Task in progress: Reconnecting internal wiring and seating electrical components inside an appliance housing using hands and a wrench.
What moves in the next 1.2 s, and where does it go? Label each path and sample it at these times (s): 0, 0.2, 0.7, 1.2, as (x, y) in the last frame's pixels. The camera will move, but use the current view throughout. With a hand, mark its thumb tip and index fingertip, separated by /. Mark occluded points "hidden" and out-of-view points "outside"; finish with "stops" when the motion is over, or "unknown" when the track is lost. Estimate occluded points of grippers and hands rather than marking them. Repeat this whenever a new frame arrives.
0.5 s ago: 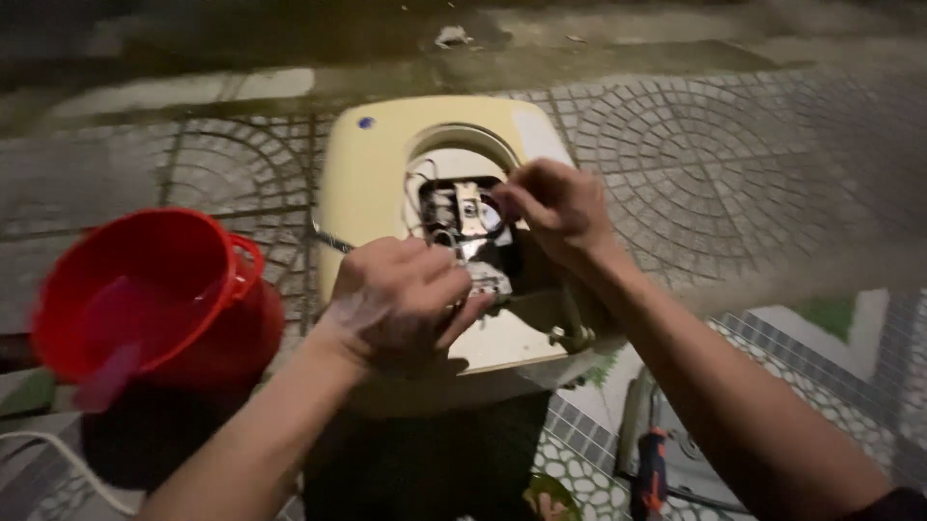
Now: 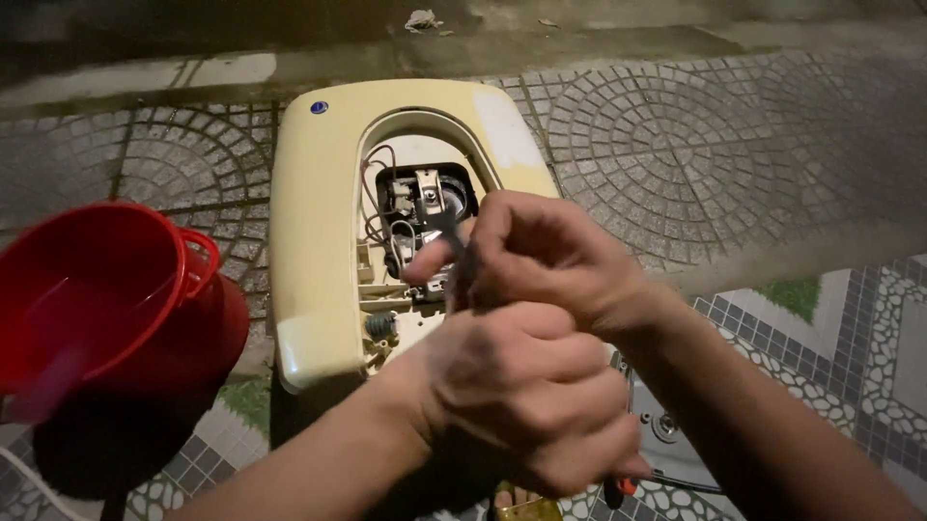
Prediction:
small metal wrench: (459, 253) (589, 338) (698, 408) hidden
left hand: (660, 453)/(574, 423) (665, 431)/(619, 429) (426, 245)/(401, 181) (424, 237)/(404, 191)
right hand: (490, 265)/(495, 272) (636, 214)/(622, 233) (673, 376)/(679, 400) (619, 399)/(623, 402)

